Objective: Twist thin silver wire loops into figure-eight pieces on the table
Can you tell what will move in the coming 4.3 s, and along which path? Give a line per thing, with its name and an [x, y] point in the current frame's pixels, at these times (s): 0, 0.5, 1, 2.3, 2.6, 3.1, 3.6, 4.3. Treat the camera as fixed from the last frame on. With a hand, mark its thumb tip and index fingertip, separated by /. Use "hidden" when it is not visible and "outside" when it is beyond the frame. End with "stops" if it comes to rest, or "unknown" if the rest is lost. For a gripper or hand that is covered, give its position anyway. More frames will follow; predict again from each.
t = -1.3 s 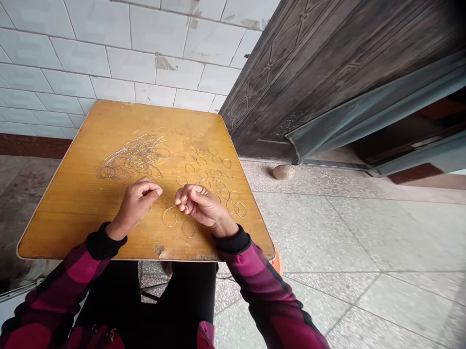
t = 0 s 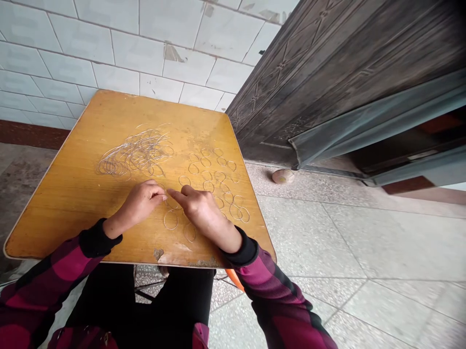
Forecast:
thin silver wire piece: [167, 197] [168, 197] [168, 197] [166, 187] [168, 183] [170, 181] [170, 187] [169, 205]
left hand: [164, 194]/[160, 203] [165, 197]/[163, 205] [166, 198]/[163, 206] [160, 188]/[157, 197] [162, 186]/[162, 189] [163, 196]/[166, 174] [163, 198]/[164, 193] [168, 203]/[161, 198]
right hand: [183, 196]/[168, 191] [182, 196]/[173, 197] [181, 197]/[173, 197] [167, 202]/[169, 188] [175, 195]/[173, 181] [182, 192]/[177, 178] [179, 192]/[172, 184] [179, 203]/[168, 209]

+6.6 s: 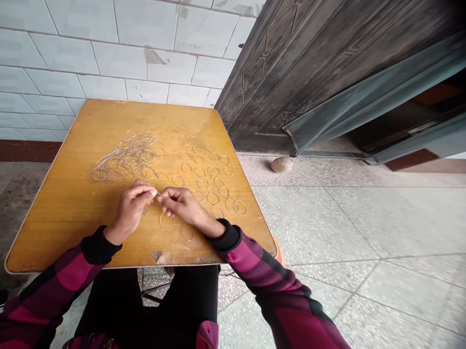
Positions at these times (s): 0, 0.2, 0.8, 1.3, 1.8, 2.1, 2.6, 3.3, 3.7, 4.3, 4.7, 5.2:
left hand: [156, 192]/[156, 197] [157, 192]/[156, 197] [158, 193]/[158, 198] [156, 193]/[157, 198] [162, 201]/[160, 205] [162, 201]/[160, 203] [157, 193]/[155, 197] [153, 187]/[156, 188] [148, 183]/[151, 176] [152, 194]/[158, 182] stops
right hand: [156, 198]/[163, 206] [157, 199]/[160, 200] [157, 199]/[161, 200] [158, 198]/[162, 178] [164, 205]/[157, 181] [165, 204]/[160, 184] [161, 203]/[161, 171] [158, 198]/[165, 191] [164, 193]/[166, 193] [170, 197]/[164, 196] [168, 198]/[155, 193] [168, 198]/[157, 192]

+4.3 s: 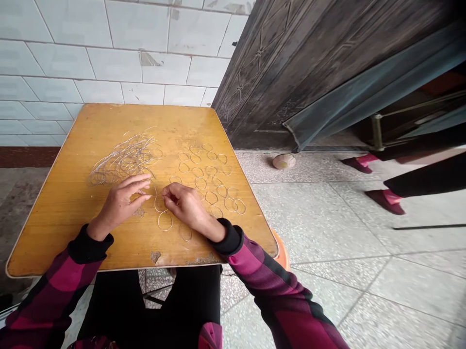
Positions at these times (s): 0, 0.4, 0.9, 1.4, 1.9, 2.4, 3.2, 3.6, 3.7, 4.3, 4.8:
left hand: [148, 195]/[154, 183] [147, 193]/[153, 183] [147, 193]/[153, 183] [149, 193]/[154, 194] [150, 197]/[156, 198] [151, 199]/[157, 200] [148, 192]/[149, 187] stops
right hand: [167, 198]/[161, 197] [165, 199]/[153, 194] [165, 199]/[154, 193] [157, 199]/[154, 200] [157, 199]/[155, 201] [158, 203]/[156, 203] [158, 201]/[158, 204] [158, 201]/[157, 204] [158, 200]/[158, 204] [155, 206]/[153, 209] [155, 205]/[153, 210]

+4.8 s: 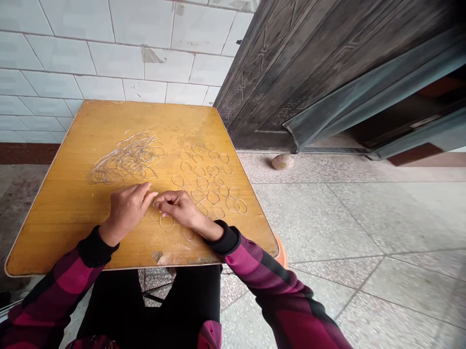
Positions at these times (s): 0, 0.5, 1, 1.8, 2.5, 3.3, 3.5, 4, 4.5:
thin silver wire piece: [156, 203] [158, 198] [158, 202] [159, 192] [158, 194] [194, 151] [188, 147] hidden hidden
left hand: [153, 192]/[152, 188] [151, 188]/[152, 176] [147, 188]/[150, 186] [153, 188]/[156, 187] [151, 189]/[151, 192] [155, 192]/[155, 194] [155, 193]/[156, 195] [154, 194]/[155, 196] [154, 198]/[154, 190]
right hand: [157, 205]/[156, 209] [159, 198]/[159, 203] [159, 199]/[159, 204] [162, 191]/[160, 195] [160, 196]/[160, 197] [194, 149]/[199, 151] [190, 143]/[193, 145] [206, 147]/[207, 152] [237, 261]/[230, 258]

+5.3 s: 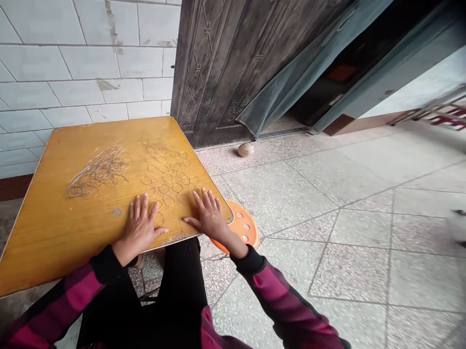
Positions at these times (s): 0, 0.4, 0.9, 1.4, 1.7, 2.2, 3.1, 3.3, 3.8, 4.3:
bunch of figure-eight wire pieces: [167, 178] [165, 164] [160, 157] stops
thin silver wire piece: hidden hidden hidden hidden hidden hidden hidden [72, 186] [61, 179] [125, 178]
left hand: [164, 229]/[156, 203] [171, 195]/[161, 177] [167, 159]/[159, 148] [167, 169]/[158, 156] [159, 160]/[151, 147] [105, 185]/[111, 187] [68, 199]/[66, 199] [66, 200]/[65, 199] [47, 185]/[48, 187] [114, 181]/[113, 185]
right hand: [183, 220]/[192, 194] [170, 192]/[175, 175] [165, 160]/[168, 149] [167, 166]/[175, 153] [164, 161]/[170, 149] [142, 186]/[139, 175] [142, 195]/[139, 191] [142, 195]/[139, 191] [143, 195]/[139, 191] [134, 184]/[132, 184]

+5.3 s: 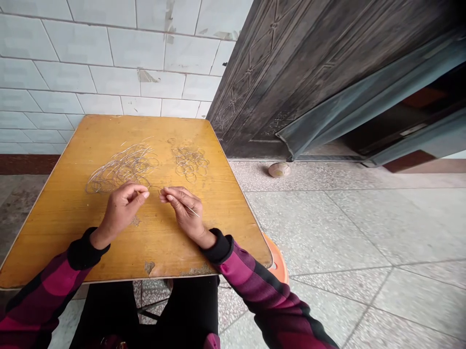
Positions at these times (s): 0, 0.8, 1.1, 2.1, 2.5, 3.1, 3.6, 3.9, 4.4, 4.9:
thin silver wire piece: [172, 197] [165, 208] [164, 210] [154, 210] [157, 208] [158, 201] [158, 204] stops
left hand: [149, 196]/[149, 193] [154, 197]/[155, 200] [152, 195]/[154, 199] [149, 193]/[147, 198] [151, 197]/[153, 204] [154, 205]/[154, 214] [156, 209]/[154, 219] [156, 214]/[156, 219] [151, 206]/[152, 214] [153, 207]/[154, 211]
right hand: [168, 197]/[162, 191] [162, 208]/[153, 200] [161, 211]/[153, 202] [162, 217]/[159, 214] [165, 203]/[156, 190] [170, 210]/[158, 197] [168, 214]/[162, 208] [168, 216]/[163, 215] [160, 208]/[159, 208] [165, 207]/[159, 209]

